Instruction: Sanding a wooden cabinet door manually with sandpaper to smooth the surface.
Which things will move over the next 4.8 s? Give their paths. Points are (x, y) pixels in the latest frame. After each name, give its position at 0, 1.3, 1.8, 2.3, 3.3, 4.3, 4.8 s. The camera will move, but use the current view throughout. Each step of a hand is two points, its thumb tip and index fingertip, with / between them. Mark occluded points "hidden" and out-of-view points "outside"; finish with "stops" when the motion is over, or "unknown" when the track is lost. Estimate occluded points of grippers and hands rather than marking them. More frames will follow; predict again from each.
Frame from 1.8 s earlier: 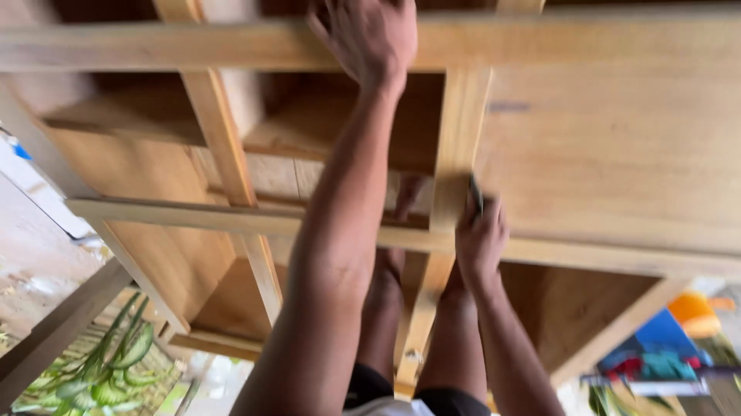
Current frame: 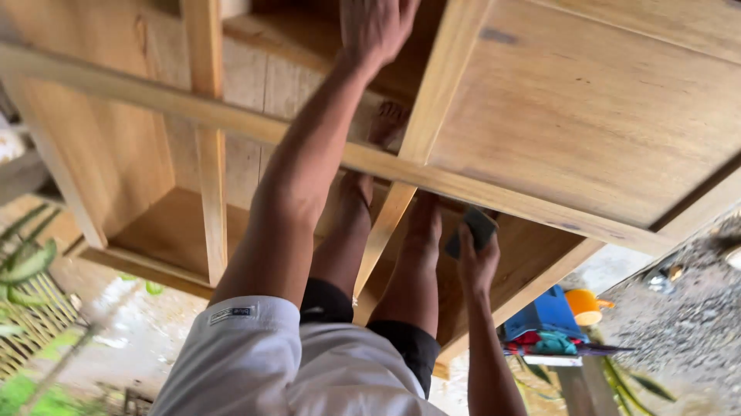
wooden paneled cabinet door: (441, 75) (462, 106) outside (412, 169) (402, 188) (401, 153) (401, 153)
folded dark gray sandpaper: (472, 230) (612, 284) (664, 317) (715, 348) (610, 242) (440, 180) (433, 153)
right hand: (464, 228)/(470, 223) (679, 274)/(685, 242) outside outside (604, 237)/(599, 226) (441, 166)/(445, 169) (432, 139)/(439, 141)

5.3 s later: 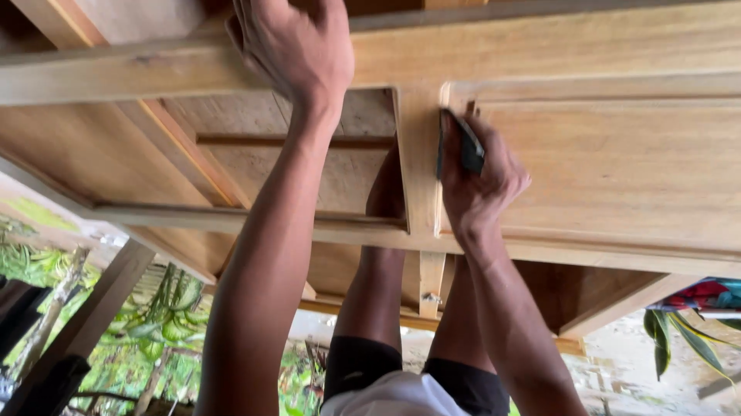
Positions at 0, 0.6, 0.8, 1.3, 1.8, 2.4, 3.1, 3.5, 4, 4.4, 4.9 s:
folded dark gray sandpaper: (463, 143) (461, 153) (461, 148) (465, 124) (461, 134) (466, 126) (462, 127) (448, 126) (442, 124) (444, 128) (434, 123)
right hand: (448, 115)/(460, 116) (446, 127)/(457, 127) (446, 122)/(457, 121) (445, 107)/(458, 110) (444, 114)/(456, 113) (446, 103)/(458, 106) (452, 113)/(461, 99) (456, 145)/(462, 94) (463, 137)/(461, 96) stops

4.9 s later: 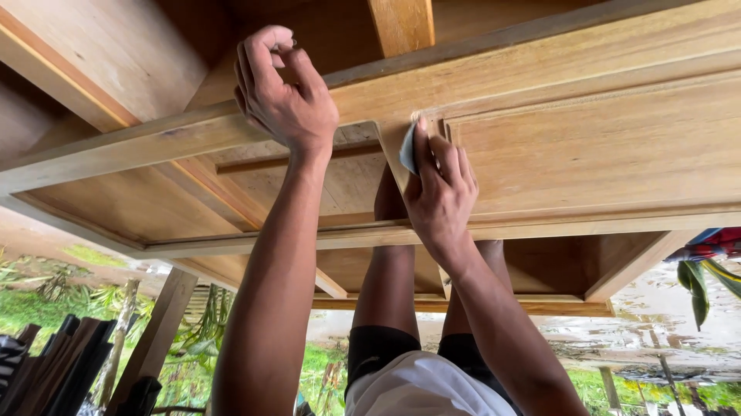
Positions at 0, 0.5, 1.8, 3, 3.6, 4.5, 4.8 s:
folded dark gray sandpaper: (409, 148) (405, 140) (432, 163) (435, 168) (458, 162) (562, 265) (595, 290)
left hand: (289, 56)/(294, 42) (288, 55)/(293, 41) (293, 58)/(303, 49) (293, 58)/(302, 49) (302, 41)/(306, 31) (418, 181)/(378, 158) (454, 186)/(410, 192)
right hand: (437, 155)/(421, 123) (435, 151)/(420, 117) (441, 165)/(431, 134) (442, 165)/(431, 140) (451, 179)/(445, 148) (561, 269)/(561, 227) (613, 298)/(584, 244)

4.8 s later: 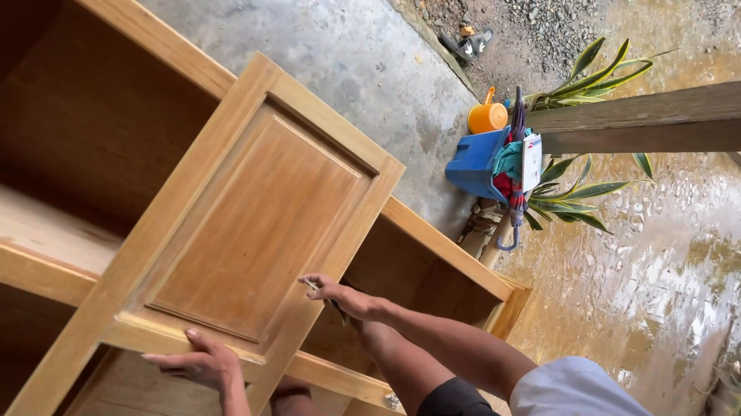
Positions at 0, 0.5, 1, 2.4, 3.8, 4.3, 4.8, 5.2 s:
folded dark gray sandpaper: (326, 298) (308, 301) (260, 364) (265, 365) (282, 342) (275, 349) (269, 352) (267, 356)
left hand: (189, 332)/(143, 362) (262, 338)/(208, 352) (216, 393)/(202, 393) (227, 377)/(212, 383) (277, 352)/(276, 341) (273, 353)/(270, 349) (267, 360)/(267, 349) (264, 368)/(262, 361)
right hand: (313, 293)/(299, 283) (299, 308)/(298, 300) (261, 357)/(257, 362) (267, 351)/(255, 363) (286, 334)/(277, 334) (282, 335)/(275, 338) (284, 342)/(272, 338) (274, 341)/(269, 348)

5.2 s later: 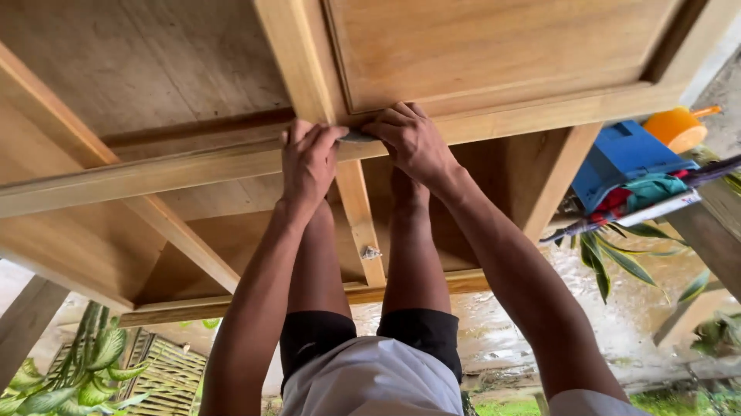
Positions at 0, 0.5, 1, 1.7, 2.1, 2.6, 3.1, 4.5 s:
folded dark gray sandpaper: (358, 136) (387, 131) (362, 137) (369, 131) (626, 94) (461, 124) (519, 114) (660, 87)
left hand: (341, 143)/(349, 135) (366, 136)/(376, 128) (346, 141)/(357, 131) (348, 140)/(371, 123) (574, 100)/(598, 82) (439, 131)/(459, 119) (495, 119)/(527, 100) (638, 87)/(684, 76)
right hand: (380, 132)/(369, 132) (413, 127)/(394, 126) (388, 130)/(371, 131) (403, 131)/(385, 119) (631, 91)/(617, 79) (493, 117)/(479, 120) (549, 114)/(533, 101) (659, 124)/(641, 119)

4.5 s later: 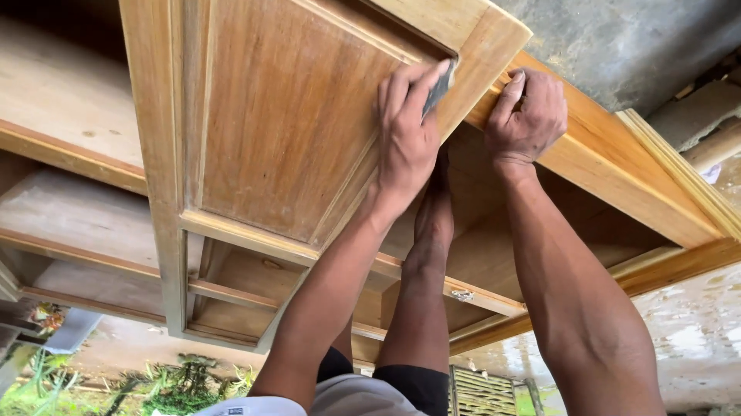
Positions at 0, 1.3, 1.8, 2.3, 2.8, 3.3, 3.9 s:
folded dark gray sandpaper: (438, 88) (418, 83) (446, 67) (428, 72) (430, 77) (418, 97) (424, 88)
left hand: (423, 103)/(440, 66) (435, 74)/(424, 75) (445, 73)/(426, 66) (449, 67)/(433, 52) (452, 61)/(418, 77) (444, 78)/(433, 74) (444, 76)/(438, 70)

